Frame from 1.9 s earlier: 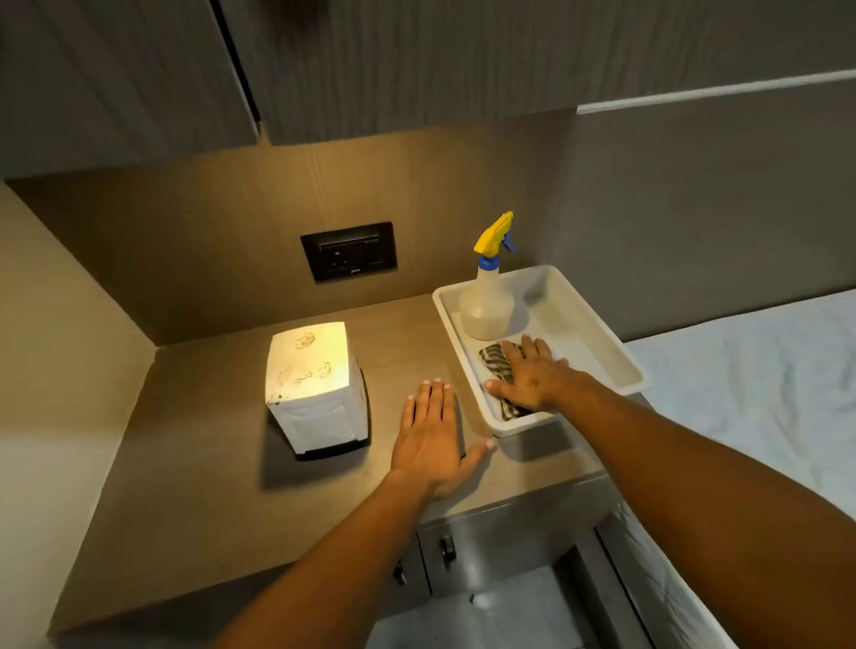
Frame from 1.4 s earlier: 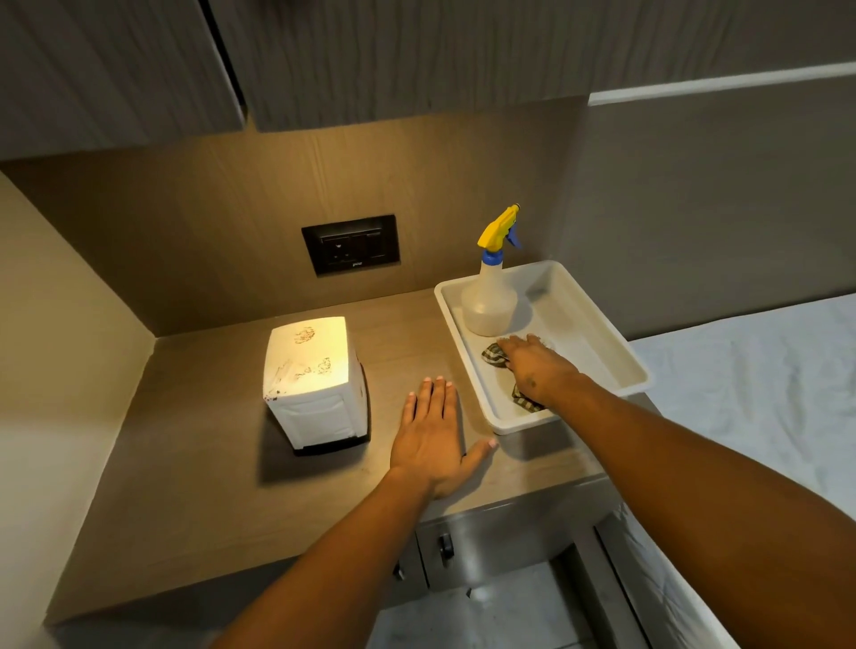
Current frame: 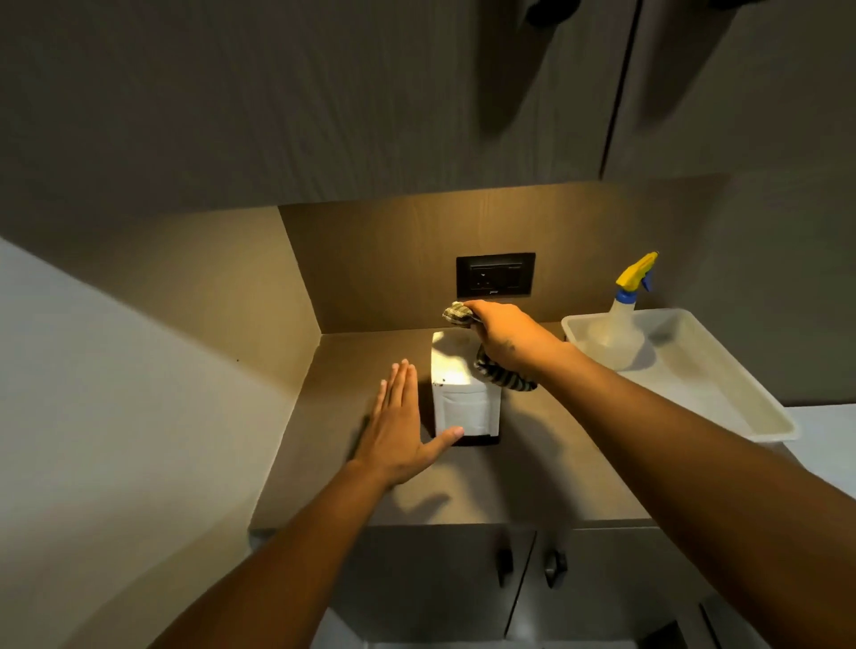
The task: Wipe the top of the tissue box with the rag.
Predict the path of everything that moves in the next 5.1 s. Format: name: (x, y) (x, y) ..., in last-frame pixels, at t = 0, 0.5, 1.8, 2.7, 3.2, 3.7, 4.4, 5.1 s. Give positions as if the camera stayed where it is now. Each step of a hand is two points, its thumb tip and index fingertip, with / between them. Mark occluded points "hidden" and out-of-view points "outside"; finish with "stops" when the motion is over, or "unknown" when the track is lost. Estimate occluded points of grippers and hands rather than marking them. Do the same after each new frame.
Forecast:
striped checkered rag: (487, 351) (470, 356) (457, 357) (460, 360) (472, 338) (466, 346) (467, 354) (477, 354)
left hand: (461, 426)/(410, 360) (474, 427)/(445, 355) (476, 431)/(450, 363) (471, 421)/(460, 370) (477, 431)/(450, 366) (479, 432)/(453, 364) stops
right hand: (475, 327)/(462, 307) (452, 328)/(459, 317) (433, 324)/(433, 332) (436, 353)/(441, 345) (432, 325)/(432, 330) (433, 350)/(431, 331) (451, 347)/(453, 333) (466, 334)/(467, 329)

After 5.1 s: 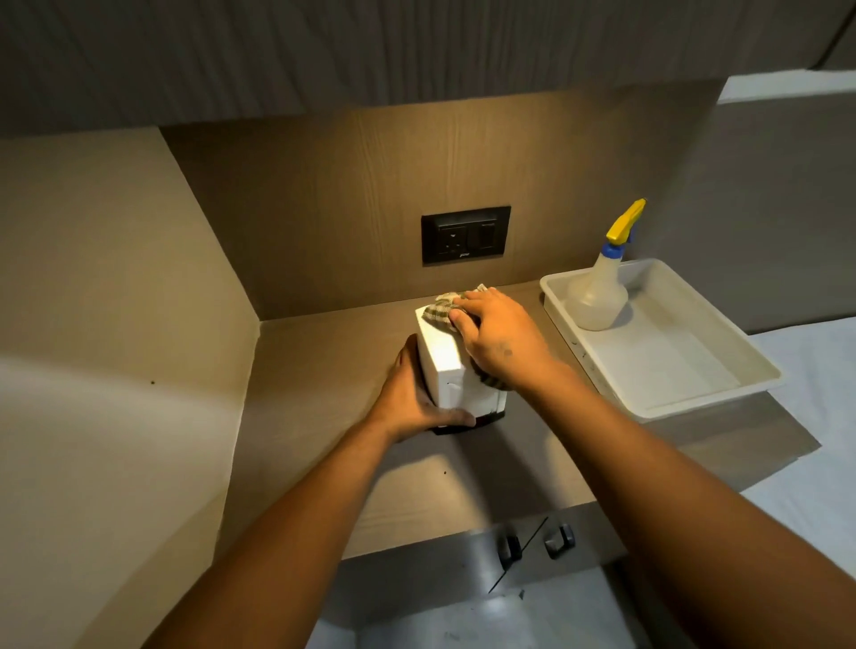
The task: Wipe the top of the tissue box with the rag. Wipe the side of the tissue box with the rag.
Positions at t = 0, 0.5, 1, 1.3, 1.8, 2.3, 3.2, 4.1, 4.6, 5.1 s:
striped checkered rag: (468, 332) (467, 347) (524, 339) (529, 387) (501, 385) (485, 367) (486, 375) (491, 374) (491, 358) (492, 368)
left hand: (474, 419)/(435, 337) (478, 417)/(449, 348) (483, 411)/(421, 310) (536, 384)/(469, 303) (494, 397)/(485, 319) (484, 345)/(461, 313) (475, 334)/(466, 294) stops
right hand: (455, 311)/(452, 304) (436, 344)/(433, 325) (547, 304)/(528, 302) (558, 356)/(537, 355) (530, 343)/(503, 343) (508, 329)/(481, 327) (502, 333)/(479, 345) (510, 337)/(484, 349) (504, 323)/(481, 332) (503, 332)/(484, 343)

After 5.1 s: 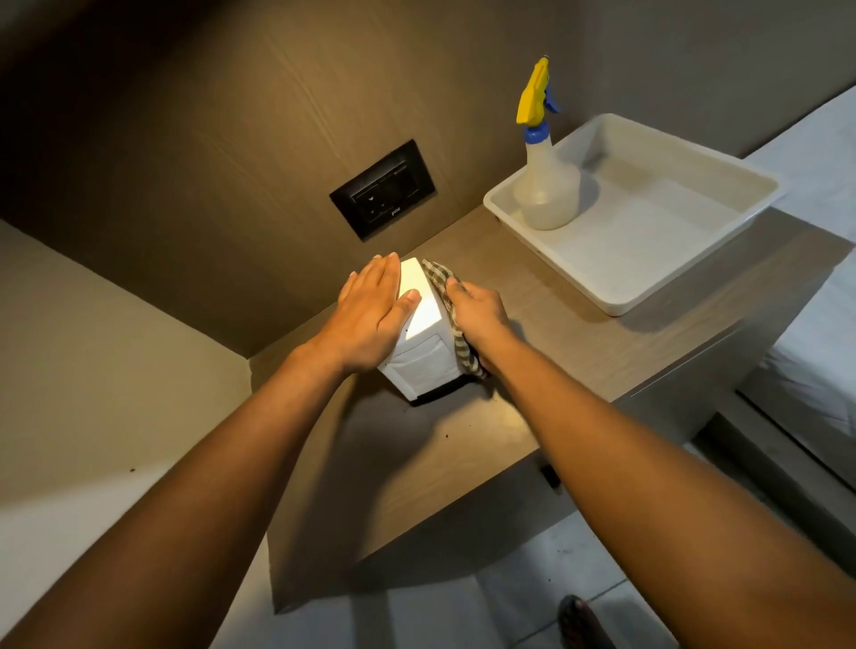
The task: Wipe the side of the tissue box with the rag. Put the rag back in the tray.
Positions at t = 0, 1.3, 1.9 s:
striped checkered rag: (453, 318) (598, 236) (595, 253)
left hand: (414, 292)/(396, 257) (527, 321)/(484, 253) (596, 318)/(544, 292)
right hand: (448, 277)/(435, 297) (616, 177)/(594, 190) (578, 244)/(593, 249)

